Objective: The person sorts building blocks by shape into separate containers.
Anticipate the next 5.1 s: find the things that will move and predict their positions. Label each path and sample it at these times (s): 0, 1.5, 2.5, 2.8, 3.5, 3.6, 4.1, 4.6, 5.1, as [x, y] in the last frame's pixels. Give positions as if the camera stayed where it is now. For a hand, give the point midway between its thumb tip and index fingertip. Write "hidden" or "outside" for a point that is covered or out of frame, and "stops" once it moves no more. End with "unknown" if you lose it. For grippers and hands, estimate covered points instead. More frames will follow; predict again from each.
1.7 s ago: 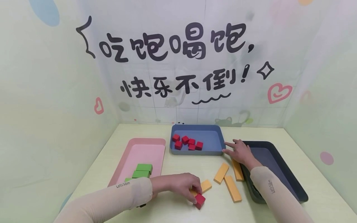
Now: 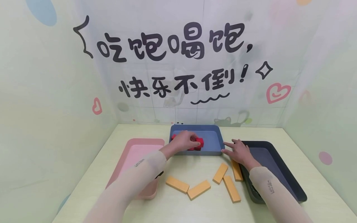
left hand: [194, 142] [201, 138] [171, 137] [166, 144] stops

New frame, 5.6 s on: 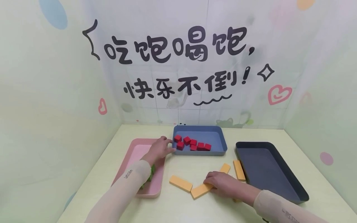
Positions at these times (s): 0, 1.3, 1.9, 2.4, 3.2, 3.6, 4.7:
long yellow block: [201, 190] [253, 150] [247, 152] stops
right hand: [202, 187] [254, 152] [249, 149] [247, 147] [229, 144] [210, 153] [184, 187]

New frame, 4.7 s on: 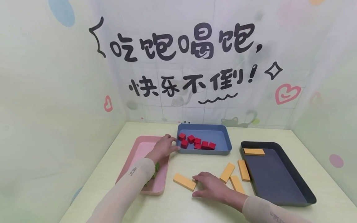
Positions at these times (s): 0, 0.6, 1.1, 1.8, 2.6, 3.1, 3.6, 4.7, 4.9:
long yellow block: [185, 182] [185, 181] [186, 180] [196, 172] [229, 154] [252, 151] [266, 159] [256, 158] [256, 158]
right hand: [187, 185] [187, 184] [187, 181] [197, 171] [229, 155] [253, 153] [266, 160] [256, 154] [253, 153]

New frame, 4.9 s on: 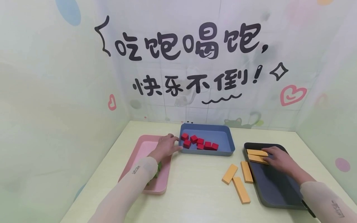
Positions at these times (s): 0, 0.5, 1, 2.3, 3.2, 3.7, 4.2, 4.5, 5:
long yellow block: [230, 174] [230, 174] [230, 174] [227, 172] [227, 165] [240, 158] [264, 158] [270, 163] [263, 166]
right hand: [257, 154] [241, 155] [228, 164] [224, 171] [225, 165] [237, 159] [261, 158] [267, 164] [259, 167]

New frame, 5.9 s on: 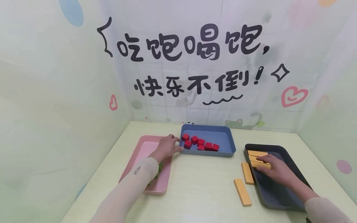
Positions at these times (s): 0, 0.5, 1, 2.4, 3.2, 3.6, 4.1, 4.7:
long yellow block: [243, 192] [243, 192] [242, 192] [236, 193] [236, 187] [256, 170] [279, 171] [270, 176]
right hand: [251, 163] [240, 178] [233, 189] [232, 195] [234, 187] [253, 171] [274, 171] [266, 176]

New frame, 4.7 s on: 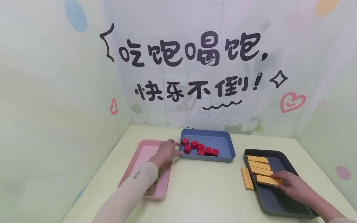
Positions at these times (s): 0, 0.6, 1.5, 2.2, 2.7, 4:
long yellow block: [247, 178] [247, 178] [247, 178] [247, 178] [248, 177] [238, 179]
right hand: [266, 181] [262, 178] [257, 171] [239, 173] [235, 179] [233, 178]

